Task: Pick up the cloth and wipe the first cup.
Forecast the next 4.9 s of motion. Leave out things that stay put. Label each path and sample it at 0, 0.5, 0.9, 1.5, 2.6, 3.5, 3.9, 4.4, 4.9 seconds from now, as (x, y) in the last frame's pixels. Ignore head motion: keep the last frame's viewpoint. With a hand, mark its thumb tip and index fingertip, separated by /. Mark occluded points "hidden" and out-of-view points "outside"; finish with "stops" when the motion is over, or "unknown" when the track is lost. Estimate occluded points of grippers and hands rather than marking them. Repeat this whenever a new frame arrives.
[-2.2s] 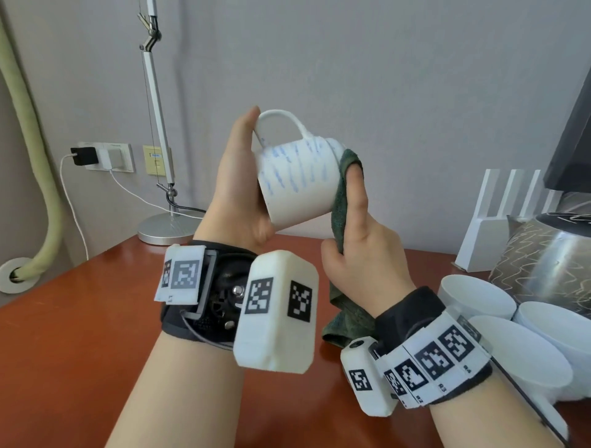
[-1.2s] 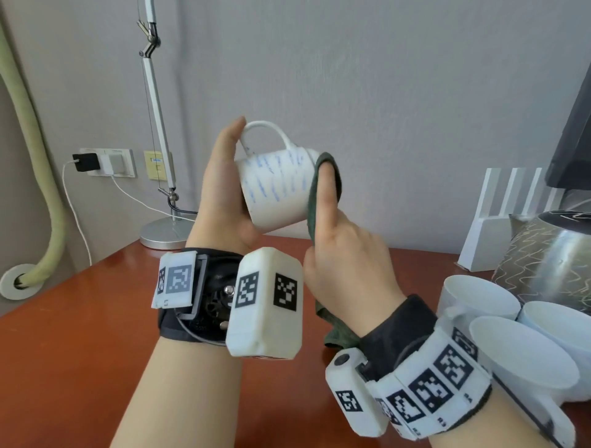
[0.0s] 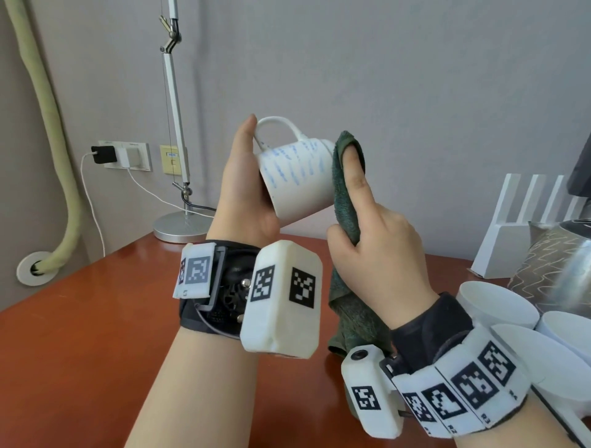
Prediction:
white mug: (298, 179) (299, 178) (291, 176) (302, 183) (299, 173) (314, 172) (322, 172) (319, 165) (327, 158)
dark green cloth: (349, 300) (344, 318) (338, 329) (344, 326) (346, 314) (353, 299) (342, 311) (350, 327) (363, 329)
left hand: (259, 114)/(319, 145) (262, 107)/(314, 146) (252, 106)/(304, 142) (275, 108)/(310, 147) (255, 110)/(316, 140) (271, 109)/(336, 135) (285, 107)/(346, 140) (284, 108)/(336, 134) (303, 108)/(344, 145)
right hand: (341, 230)/(347, 142) (329, 251)/(322, 168) (309, 260)/(307, 174) (325, 250)/(321, 164) (335, 246)/(330, 162) (347, 225)/(371, 139) (330, 229)/(324, 153) (333, 245)/(327, 160) (337, 241)/(327, 156)

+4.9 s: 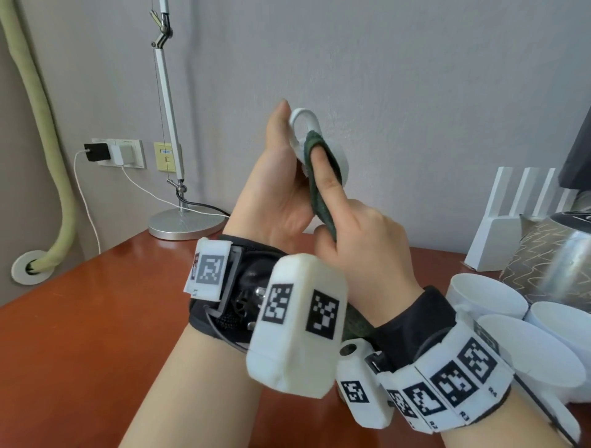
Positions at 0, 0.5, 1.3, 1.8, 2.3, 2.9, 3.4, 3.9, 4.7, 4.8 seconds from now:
white mug: (319, 152) (315, 155) (323, 173) (321, 167) (321, 166) (325, 163) (335, 169) (342, 173) (328, 170) (326, 168)
dark green cloth: (355, 321) (354, 323) (364, 287) (342, 301) (354, 293) (360, 293) (363, 293) (369, 293) (368, 303) (366, 304)
left hand: (293, 102)/(336, 139) (293, 103)/(322, 136) (288, 99)/(353, 137) (281, 101)/(353, 129) (298, 99)/(346, 124) (304, 96)/(351, 132) (337, 108)/(355, 136) (365, 126)/(376, 147) (368, 152)/(377, 189) (365, 148)/(372, 185)
right hand: (329, 235)/(317, 150) (328, 236)/(317, 151) (365, 218)/(384, 134) (338, 228)/(349, 139) (350, 223)/(359, 133) (359, 220)/(370, 130) (360, 216)/(378, 123) (360, 212)/(391, 122) (334, 230)/(378, 148) (332, 232)/(374, 149)

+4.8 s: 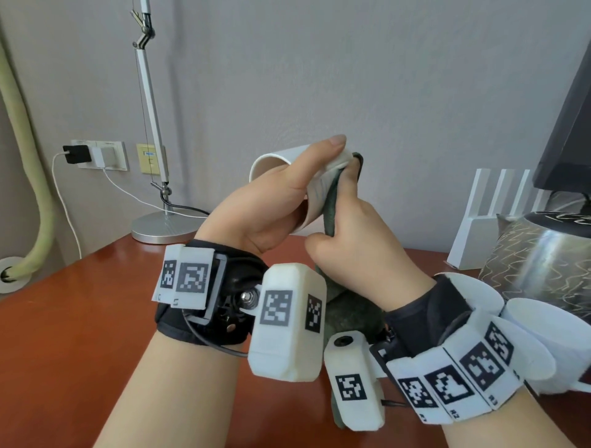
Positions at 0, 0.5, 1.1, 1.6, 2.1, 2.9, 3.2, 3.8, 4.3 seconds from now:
white mug: (305, 171) (308, 166) (303, 161) (310, 162) (302, 149) (292, 137) (289, 146) (300, 135) (315, 143)
dark green cloth: (347, 305) (337, 304) (327, 314) (339, 303) (342, 313) (343, 303) (344, 283) (352, 281) (357, 287)
left hand: (344, 151)/(349, 187) (295, 104)/(312, 129) (295, 120)/(309, 136) (326, 124)/(328, 125) (330, 126)/(329, 131) (269, 103)/(302, 116) (260, 98)/(300, 111) (269, 80)/(312, 108) (266, 108)/(324, 115)
right hand: (313, 234)/(354, 151) (328, 237)/(358, 152) (313, 239)/(330, 148) (323, 228)/(348, 135) (314, 231)/(349, 139) (322, 242)/(291, 156) (325, 212)/(325, 110) (328, 237)/(299, 153) (332, 251)/(287, 171)

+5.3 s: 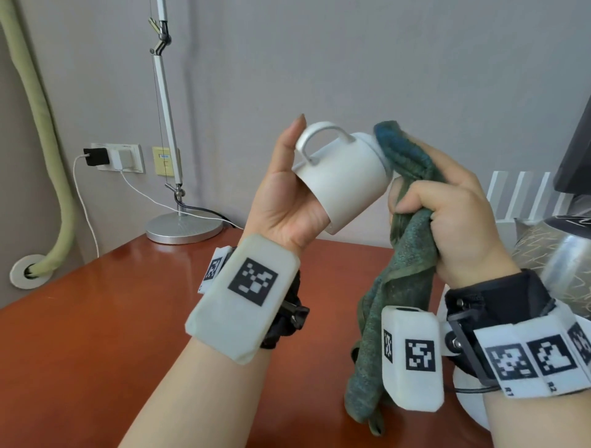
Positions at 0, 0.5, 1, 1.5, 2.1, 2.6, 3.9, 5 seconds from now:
white mug: (345, 179) (336, 182) (303, 177) (295, 177) (311, 167) (340, 187) (342, 162) (307, 231)
dark green cloth: (406, 268) (404, 258) (360, 261) (362, 266) (338, 266) (359, 256) (326, 266) (372, 307)
left hand: (318, 112)/(362, 141) (303, 120)/(347, 144) (274, 124)/(312, 142) (267, 127)/(300, 152) (324, 135)/(350, 160) (337, 134)/(368, 157) (329, 125)/(355, 144) (325, 207)/(324, 224)
right hand: (400, 204)/(377, 137) (395, 191)/(412, 173) (367, 165)/(343, 186) (359, 181)/(362, 189) (324, 190)/(337, 181) (371, 185)/(373, 177) (316, 222)/(314, 195) (331, 246)/(333, 215)

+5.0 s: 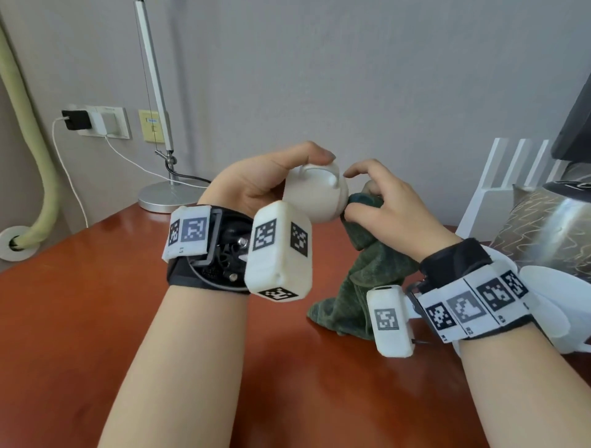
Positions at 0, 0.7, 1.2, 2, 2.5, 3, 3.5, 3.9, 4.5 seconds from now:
white mug: (316, 191) (260, 219) (236, 237) (243, 259) (238, 260) (234, 250) (232, 232) stops
dark green cloth: (369, 272) (334, 279) (288, 287) (292, 290) (292, 290) (292, 290) (292, 290) (292, 290) (306, 272)
left hand: (335, 165)/(332, 184) (299, 208)/(276, 217) (262, 252)/(240, 234) (238, 291)/(241, 248) (232, 278)/(193, 221) (238, 272)/(229, 234) (224, 239)/(232, 223) (223, 239)/(229, 221) (197, 203)/(187, 183)
right hand: (338, 207)/(340, 177) (257, 262)/(278, 248) (229, 277)/(246, 266) (255, 291)/(263, 256) (245, 282)/(268, 248) (236, 287)/(251, 240) (238, 267)/(250, 224) (238, 267)/(251, 227) (275, 247)/(283, 238)

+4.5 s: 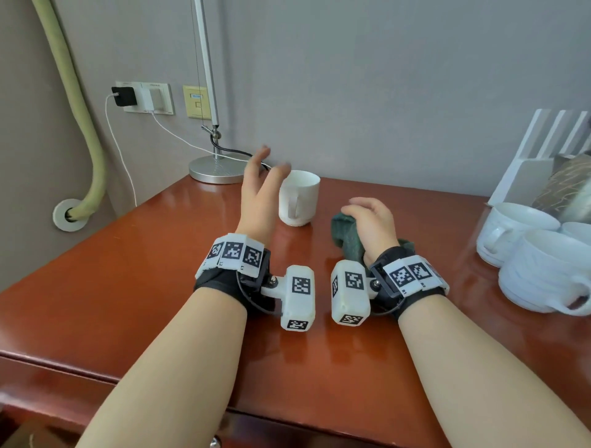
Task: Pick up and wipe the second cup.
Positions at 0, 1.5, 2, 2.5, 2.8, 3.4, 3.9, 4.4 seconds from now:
dark green cloth: (349, 237) (514, 244) outside outside outside outside outside (578, 354)
white mug: (545, 272) (545, 272) (545, 272) (545, 272) (545, 272) (543, 269) (521, 279) (507, 262)
left hand: (286, 165)/(270, 149) outside outside outside outside outside/(581, 290) outside/(576, 279) (584, 311)/(557, 287)
right hand: (342, 207)/(346, 200) outside outside unknown

